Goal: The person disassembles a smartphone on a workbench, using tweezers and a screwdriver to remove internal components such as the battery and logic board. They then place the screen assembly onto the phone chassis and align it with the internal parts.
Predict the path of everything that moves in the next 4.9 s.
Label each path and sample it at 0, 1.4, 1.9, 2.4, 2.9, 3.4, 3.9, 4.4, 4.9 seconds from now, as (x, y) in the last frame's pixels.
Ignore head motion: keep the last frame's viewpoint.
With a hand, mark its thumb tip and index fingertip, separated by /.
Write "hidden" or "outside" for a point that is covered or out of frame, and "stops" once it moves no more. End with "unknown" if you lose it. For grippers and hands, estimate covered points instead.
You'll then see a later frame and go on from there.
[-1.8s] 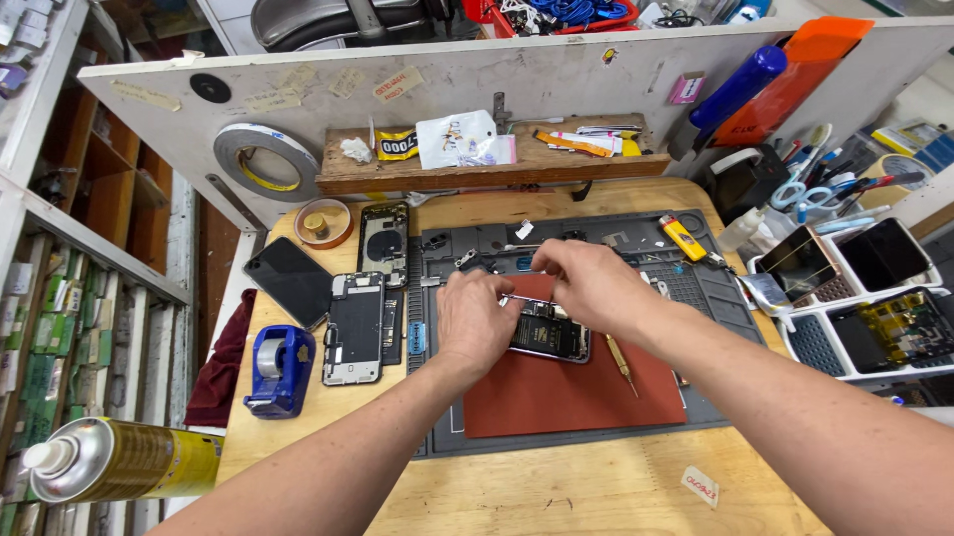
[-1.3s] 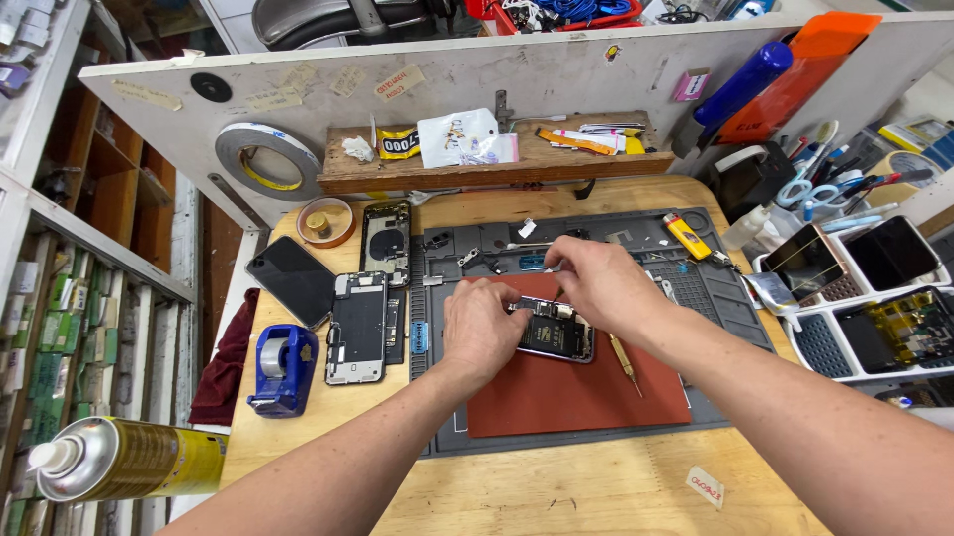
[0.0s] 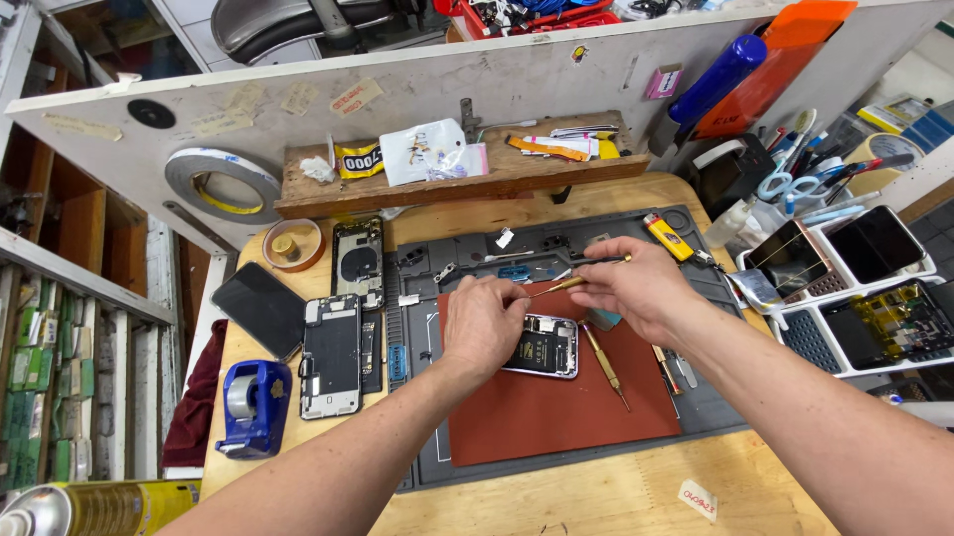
open smartphone chassis with battery: (537, 345) (537, 345) (516, 339) (515, 347) (507, 344) (505, 344) (503, 345) (513, 346) (511, 346)
gold precision screwdriver: (578, 278) (736, 297) (725, 311) (711, 329) (691, 355) stops
curved perforated metal tweezers: (649, 306) (649, 306) (651, 305) (639, 297) (537, 334) (541, 329) (546, 323) stops
left hand: (524, 303)/(524, 302) (515, 224)/(522, 221) (498, 365)/(458, 316) (503, 379)/(451, 331) (503, 367)/(452, 327) stops
right hand: (586, 266)/(588, 256) (710, 321)/(725, 289) (660, 316)/(677, 306) (635, 298)/(640, 288) (543, 335)/(545, 328) (546, 338)/(547, 332) (543, 336)/(545, 329) (563, 325)/(556, 308) (555, 325)/(543, 314)

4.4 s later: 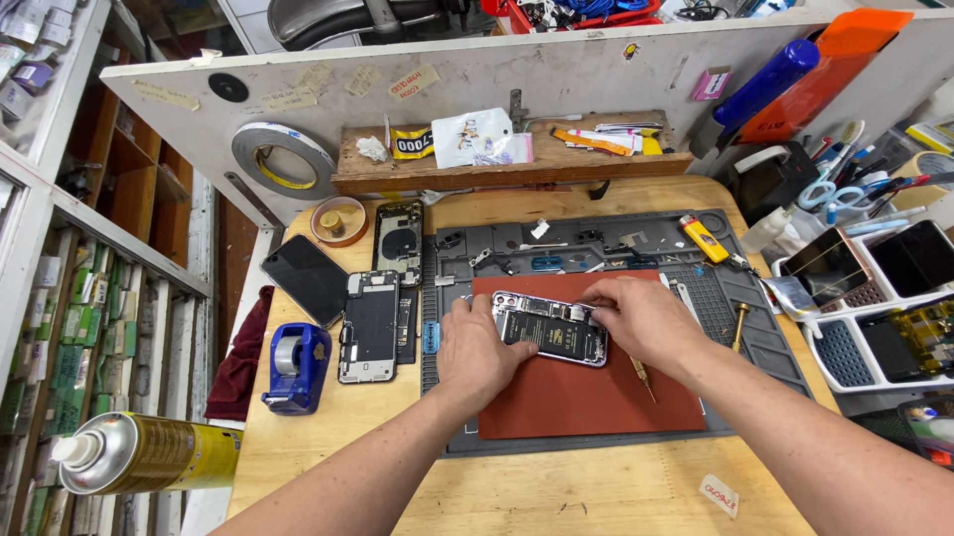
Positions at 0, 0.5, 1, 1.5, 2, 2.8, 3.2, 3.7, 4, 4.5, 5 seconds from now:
curved perforated metal tweezers: (587, 304) (583, 303) (580, 301) (591, 293) (594, 306) (597, 331) (600, 332) (602, 323) (602, 327) (677, 296) (603, 319)
left hand: (536, 353)/(489, 313) (536, 354)/(489, 314) (536, 354)/(489, 312) (512, 324)/(491, 333) (504, 297)/(496, 282) (508, 297)/(500, 277) stops
right hand: (596, 315)/(590, 298) (588, 314)/(577, 303) (581, 309)/(575, 307) (580, 308)/(578, 291) (585, 326)/(587, 315) (598, 344)/(585, 321) (600, 345)/(586, 322) (605, 331)/(599, 319) (602, 337)/(597, 327) (678, 304)/(686, 300) (608, 328)/(604, 319)

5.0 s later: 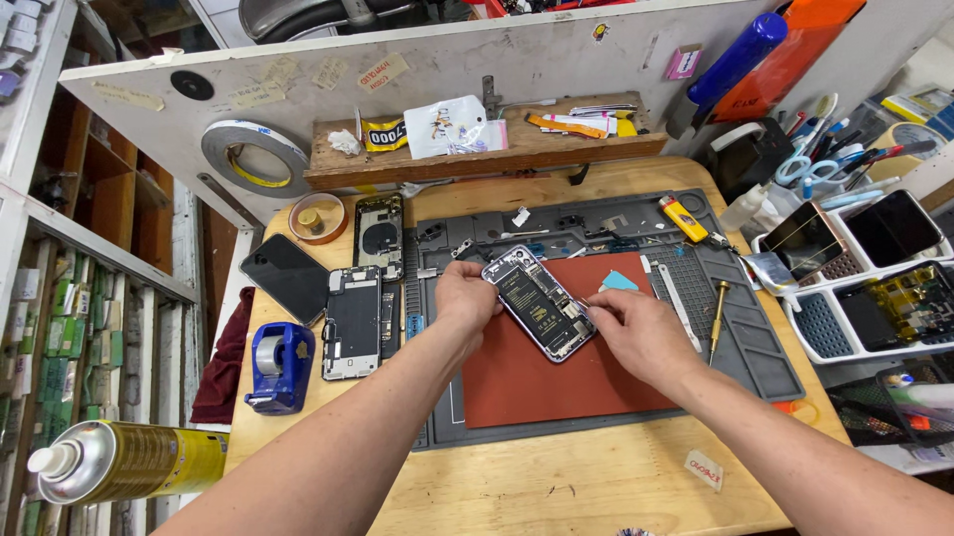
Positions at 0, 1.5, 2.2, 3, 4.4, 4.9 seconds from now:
open smartphone chassis with battery: (540, 304) (538, 306) (538, 308) (526, 299) (531, 327) (526, 327)
curved perforated metal tweezers: (587, 305) (580, 315) (662, 278) hidden (702, 299) (702, 299)
flat metal pry tool: (678, 305) (678, 305) hidden hidden (581, 275) (568, 270)
left hand: (495, 287)/(488, 272) (496, 292)/(486, 274) (492, 292)/(485, 276) (484, 307)/(484, 286) (471, 295)/(516, 303) (474, 293)/(516, 305)
right hand: (591, 313)/(588, 304) (588, 320)/(587, 315) (666, 286)/(674, 284) (675, 299)/(684, 284) (569, 281)/(564, 279) (563, 283)/(563, 281)

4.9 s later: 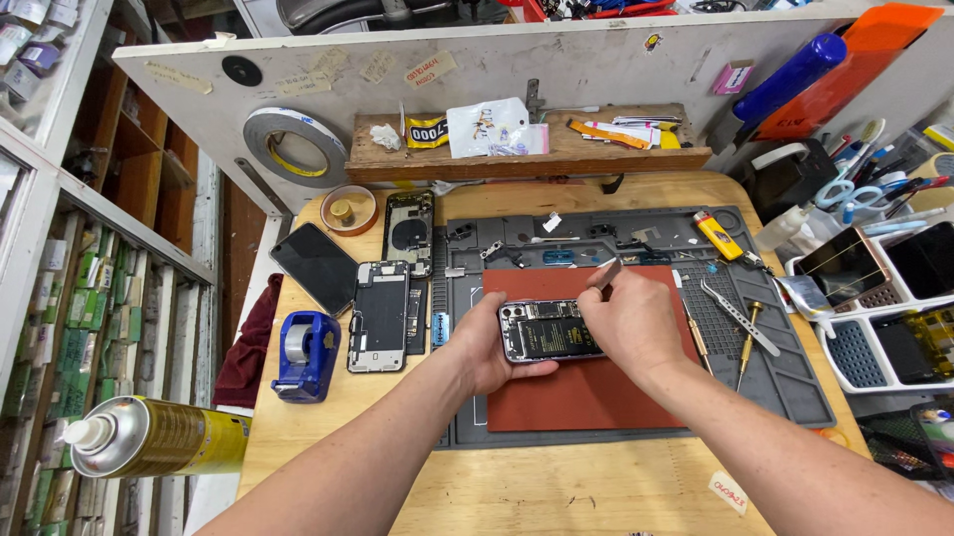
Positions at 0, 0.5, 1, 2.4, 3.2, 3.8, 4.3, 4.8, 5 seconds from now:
curved perforated metal tweezers: (738, 317) (738, 317) hidden (589, 318) (596, 320) (563, 318) (570, 321) (574, 308) (573, 307)
flat metal pry tool: (607, 277) (612, 264) (659, 256) (711, 306) stops
right hand: (594, 289)/(593, 287) (592, 277)/(589, 287) (642, 269)/(642, 278) (596, 317)/(600, 322) (599, 326)/(605, 319) (571, 319)/(575, 321) (569, 329)/(576, 323) (573, 307)/(572, 304) (572, 307)/(572, 305)

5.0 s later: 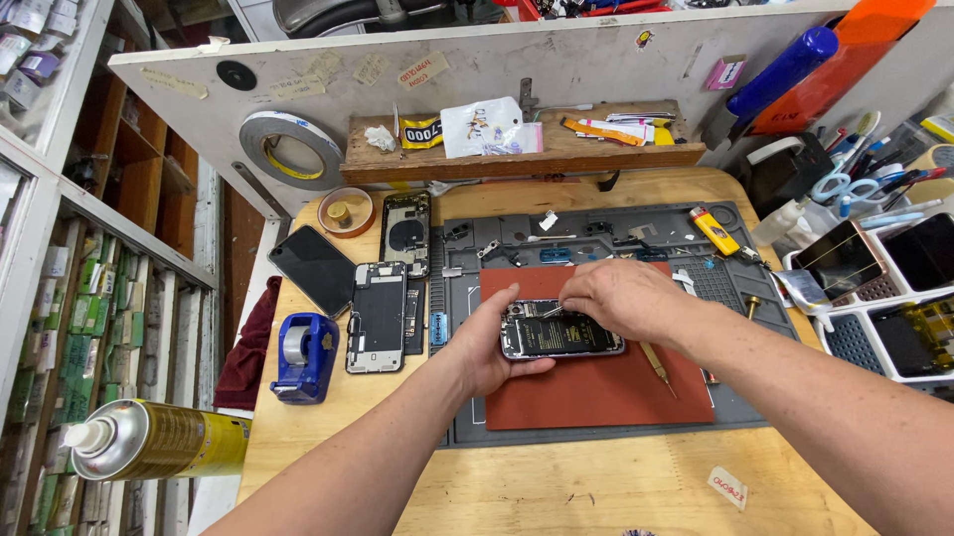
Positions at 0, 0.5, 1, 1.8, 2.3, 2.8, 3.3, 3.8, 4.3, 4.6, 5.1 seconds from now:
curved perforated metal tweezers: (563, 307) (693, 268) (744, 300) stops
flat metal pry tool: (687, 284) (687, 284) (713, 305) (648, 275) (584, 299) (581, 301) (583, 304) (562, 316) (556, 329) (561, 340) (565, 335)
left hand: (514, 284)/(540, 305) (498, 283)/(540, 304) (503, 283)/(537, 299) (502, 280)/(540, 299) (502, 280)/(539, 298) (503, 280)/(541, 299) (502, 281)/(537, 300) (502, 281)/(537, 300) (515, 278)/(543, 302) (526, 300)/(540, 306) (531, 305)/(537, 305)
right hand: (569, 307)/(570, 305) (700, 274)/(706, 272) (712, 316)/(703, 304) (598, 279)/(596, 277) (565, 302)/(562, 301) (565, 304)/(562, 303) (565, 310)/(561, 306) (565, 325)/(554, 309) (560, 366)/(550, 338) (552, 365)/(552, 344) (555, 357)/(561, 351)

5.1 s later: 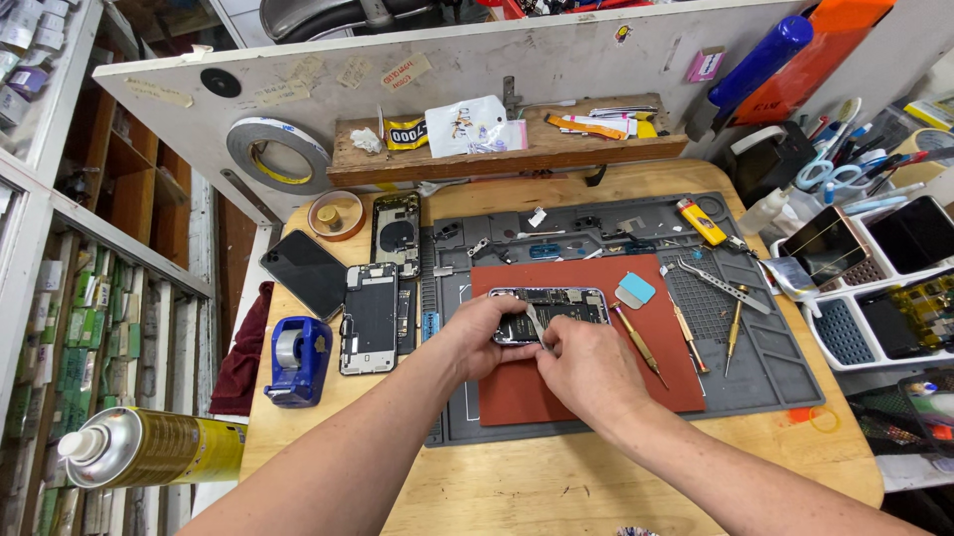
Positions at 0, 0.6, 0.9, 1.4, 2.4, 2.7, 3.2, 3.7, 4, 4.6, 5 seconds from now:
open smartphone chassis with battery: (549, 313) (551, 314) (550, 314) (550, 317) (548, 319) (542, 320) (521, 323) (519, 329) (518, 330) (551, 323) (549, 328)
flat metal pry tool: (537, 325) (539, 326) (541, 325) (538, 326) (535, 324) (527, 318) (522, 311) (523, 304) (523, 299) (523, 291) (535, 259)
left hand: (520, 301)/(526, 300) (520, 304)/(530, 303) (506, 304)/(490, 285) (517, 307)/(510, 295) stops
right hand: (543, 351)/(550, 345) (549, 348)/(549, 349) (551, 347)/(558, 341) (549, 349)/(555, 349) (547, 345)/(549, 328) (539, 336)/(542, 325) (538, 335)/(536, 319) (535, 327)/(539, 317) (537, 324)/(536, 310) (534, 281)/(541, 273) (524, 259)/(527, 271)

